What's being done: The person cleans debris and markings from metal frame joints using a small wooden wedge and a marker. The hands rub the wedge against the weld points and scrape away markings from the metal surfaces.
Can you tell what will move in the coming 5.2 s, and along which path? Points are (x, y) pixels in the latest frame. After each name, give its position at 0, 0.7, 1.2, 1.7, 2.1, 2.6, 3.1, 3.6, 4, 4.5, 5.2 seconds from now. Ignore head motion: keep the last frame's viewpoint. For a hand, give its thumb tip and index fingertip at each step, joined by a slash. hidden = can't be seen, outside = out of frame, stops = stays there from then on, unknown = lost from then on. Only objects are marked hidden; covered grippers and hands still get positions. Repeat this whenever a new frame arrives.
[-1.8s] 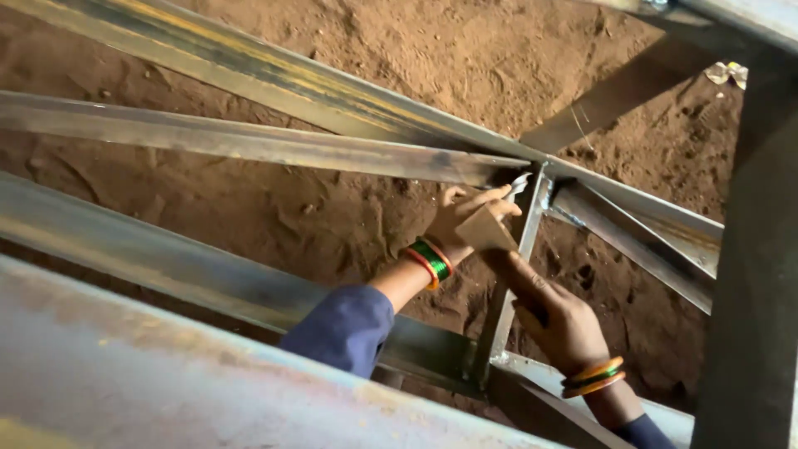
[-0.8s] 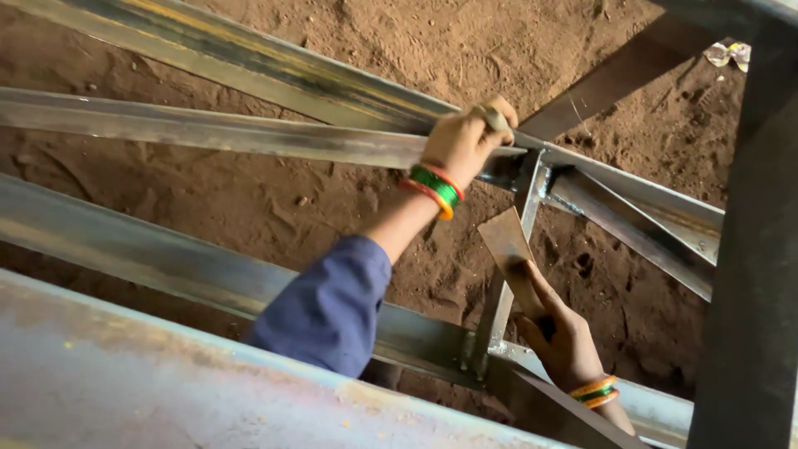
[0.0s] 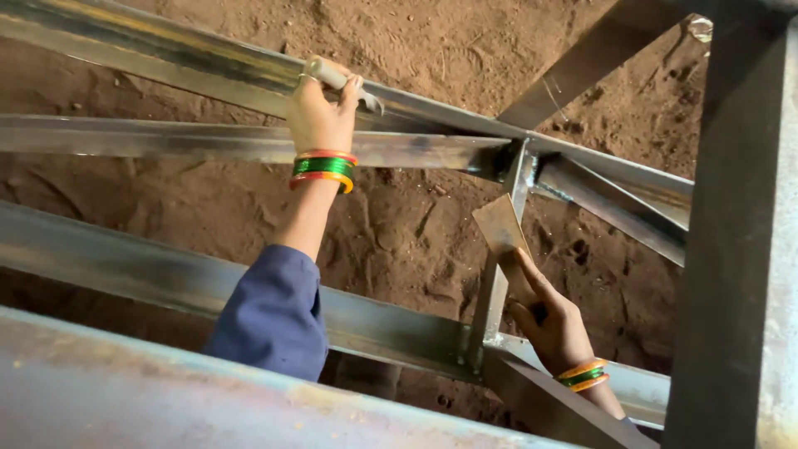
small gray metal chisel: (343, 85) (351, 48) (359, 55) (384, 82) (437, 126) (442, 145) (466, 108) (527, 76) (480, 151) (482, 155) (489, 179)
flat brown rectangular wedge: (510, 249) (494, 257) (495, 256) (491, 252) (490, 253) (486, 253) (482, 255) (481, 256) (480, 255) (480, 256) (473, 247)
left hand: (368, 70)/(364, 85) (373, 41)/(369, 41) (388, 60)/(378, 71) (396, 80)/(391, 79) (450, 122)/(457, 118) (460, 128)/(457, 137) (485, 119)/(480, 117) (549, 74)/(551, 65) (494, 152)/(491, 146) (499, 148)/(505, 141) (499, 187)/(507, 183)
right hand: (511, 311)/(522, 253) (504, 315)/(506, 259) (504, 314)/(504, 257) (502, 310)/(504, 256) (501, 310)/(501, 257) (499, 308)/(498, 255) (497, 309)/(502, 250) (494, 311)/(502, 254) (492, 312)/(499, 255) (491, 313)/(499, 256) (500, 294)/(492, 252)

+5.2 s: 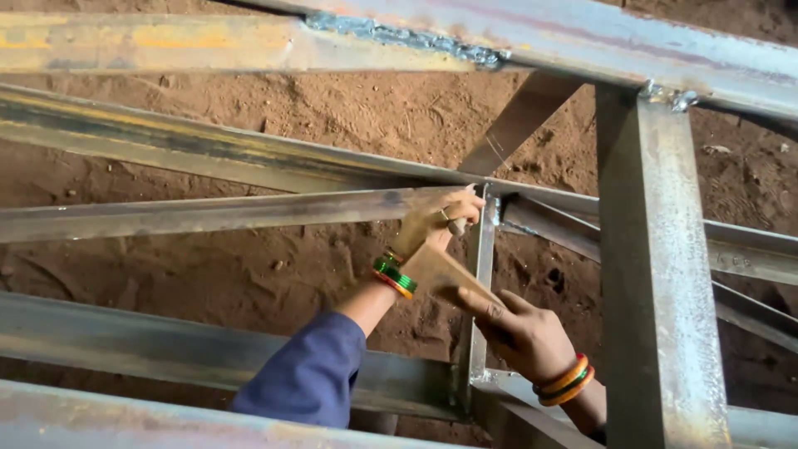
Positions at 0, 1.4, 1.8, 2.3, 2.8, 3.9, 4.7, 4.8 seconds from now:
small gray metal chisel: (461, 217) (478, 210) (473, 209) (483, 210) (483, 221) (480, 205) (468, 204) (470, 210)
flat brown rectangular wedge: (451, 282) (466, 274) (470, 268) (483, 284) (450, 288) (459, 292) (458, 252) (458, 277)
left hand: (471, 223)/(477, 219) (481, 227)/(490, 221) (481, 221)/(483, 216) (491, 211)/(491, 212) (488, 228)/(494, 230) (483, 211)/(487, 210) (472, 202)/(482, 202) (473, 220)/(480, 219)
right hand: (483, 323)/(467, 285) (493, 328)/(482, 285) (496, 329)/(491, 282) (502, 314)/(503, 284) (484, 337)/(467, 293) (496, 327)/(480, 299) (481, 320)/(470, 266) (486, 338)/(470, 288)

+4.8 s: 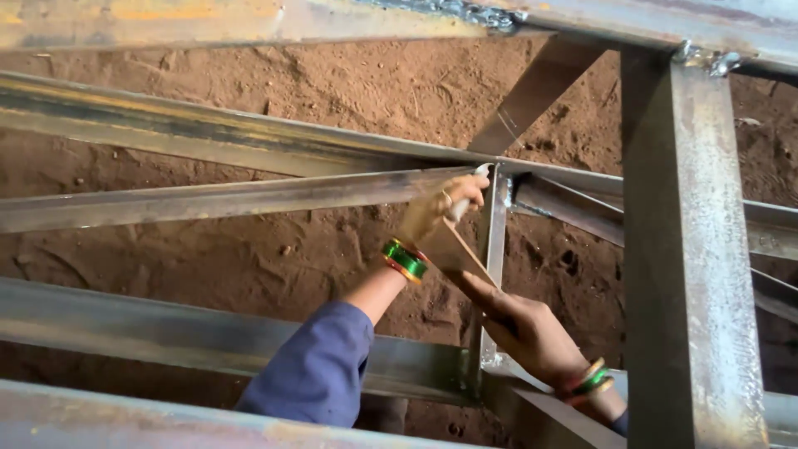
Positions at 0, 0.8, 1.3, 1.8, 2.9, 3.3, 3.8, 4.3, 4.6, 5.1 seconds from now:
small gray metal chisel: (469, 193) (471, 203) (487, 194) (434, 210) (449, 184) (448, 195) (457, 192) (452, 201) (462, 185) (455, 217)
flat brown rectangular wedge: (456, 262) (455, 283) (515, 242) (542, 194) (521, 252) (523, 255) (509, 250) (436, 271) (452, 233) (447, 283)
left hand: (473, 203)/(480, 203) (473, 221)/(484, 197) (497, 198)/(502, 191) (435, 208)/(431, 204) (461, 188)/(463, 180) (461, 199)/(461, 192) (467, 199)/(467, 193) (462, 209)/(461, 203) (478, 217)/(473, 199) (468, 235)/(464, 219)
right hand: (485, 325)/(468, 273) (488, 341)/(468, 294) (525, 310)/(527, 255) (556, 231)/(553, 197) (529, 291)/(533, 247) (532, 294)/(532, 247) (522, 291)/(519, 253) (478, 311)/(456, 278) (489, 279)/(477, 256) (483, 327)/(462, 286)

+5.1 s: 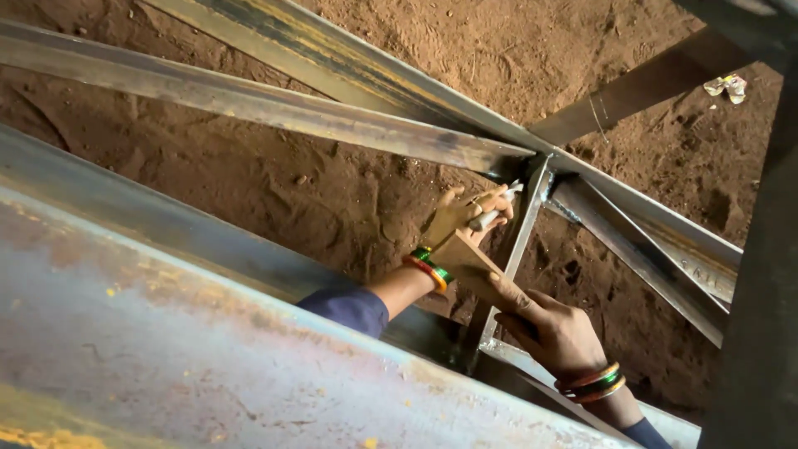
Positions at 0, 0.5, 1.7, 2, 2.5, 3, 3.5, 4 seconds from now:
small gray metal chisel: (496, 207) (505, 190) (497, 202) (494, 194) (494, 212) (510, 165) (511, 220) (528, 193)
flat brown rectangular wedge: (478, 271) (490, 238) (488, 267) (497, 269) (520, 241) (522, 228) (462, 277) (487, 272)
left hand: (502, 229)/(505, 212) (505, 207)/(518, 201) (497, 215)/(503, 211) (497, 203)/(501, 201) (483, 215)/(499, 185) (517, 179)/(533, 169) (506, 235)/(516, 233) (535, 196)/(540, 199)
right hand: (501, 324)/(496, 278) (507, 291)/(511, 252) (509, 327)/(509, 283) (520, 331)/(523, 288) (519, 290)/(536, 239) (527, 285)/(536, 247) (486, 331)/(483, 292) (519, 334)/(528, 297)

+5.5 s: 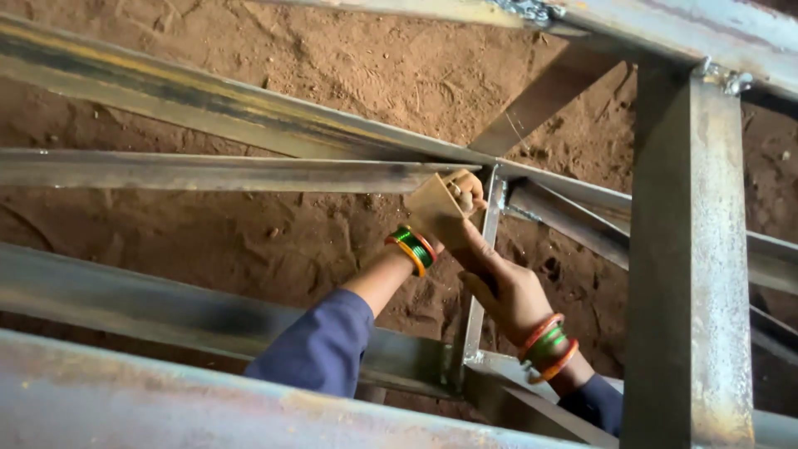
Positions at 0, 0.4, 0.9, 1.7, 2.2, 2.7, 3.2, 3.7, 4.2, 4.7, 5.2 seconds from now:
small gray metal chisel: (459, 191) (467, 212) (476, 206) (450, 201) (453, 202) (453, 208) (442, 204) (439, 217) (431, 203) stops
flat brown rectangular wedge: (449, 224) (405, 279) (472, 251) (464, 279) (469, 270) (451, 251) (442, 275) (435, 265) (437, 268) (446, 254) (440, 270)
left hand: (482, 201)/(475, 197) (485, 227)/(475, 218) (488, 239)/(488, 238) (469, 218)/(462, 211) (473, 216)/(468, 211) (468, 229)/(462, 225) (462, 216)/(452, 208) (454, 227)/(446, 224) (449, 220)/(443, 209) (448, 229)/(446, 221) (451, 214)/(440, 205)
right hand: (466, 282)/(470, 227) (447, 325)/(430, 282) (488, 302)/(493, 249) (490, 338)/(490, 280) (497, 330)/(500, 276) (472, 305)/(474, 248) (474, 328)/(468, 277) (464, 314)/(459, 259) (467, 320)/(461, 264) (471, 298)/(469, 247) (469, 323)/(464, 269)

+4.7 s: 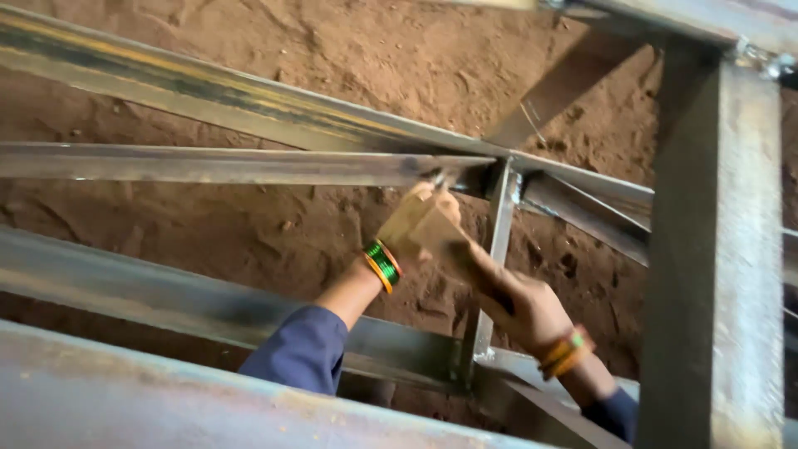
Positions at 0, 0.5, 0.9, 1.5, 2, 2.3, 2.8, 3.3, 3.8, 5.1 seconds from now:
small gray metal chisel: (439, 193) (435, 193) (434, 168) (427, 194) (422, 215) (354, 214) (397, 259) (401, 258) (402, 248) (437, 275)
flat brown rectangular wedge: (451, 249) (445, 266) (441, 230) (449, 223) (447, 271) (525, 202) (484, 188) (460, 169) (504, 199) (532, 198)
left hand: (453, 224)/(451, 215) (456, 209)/(445, 199) (462, 199)/(449, 197) (460, 202)/(451, 194) (439, 223)/(429, 221) (371, 238)/(370, 224) (402, 267)/(400, 257) (411, 264)/(405, 258) (411, 262)/(405, 255) (443, 283)/(442, 271)
right hand: (477, 295)/(475, 243) (475, 321)/(470, 265) (469, 282)/(468, 229) (467, 276)/(467, 226) (480, 315)/(468, 262) (526, 247)/(534, 197) (496, 223)/(500, 188) (482, 206)/(484, 162) (516, 230)/(521, 192) (537, 242)/(548, 192)

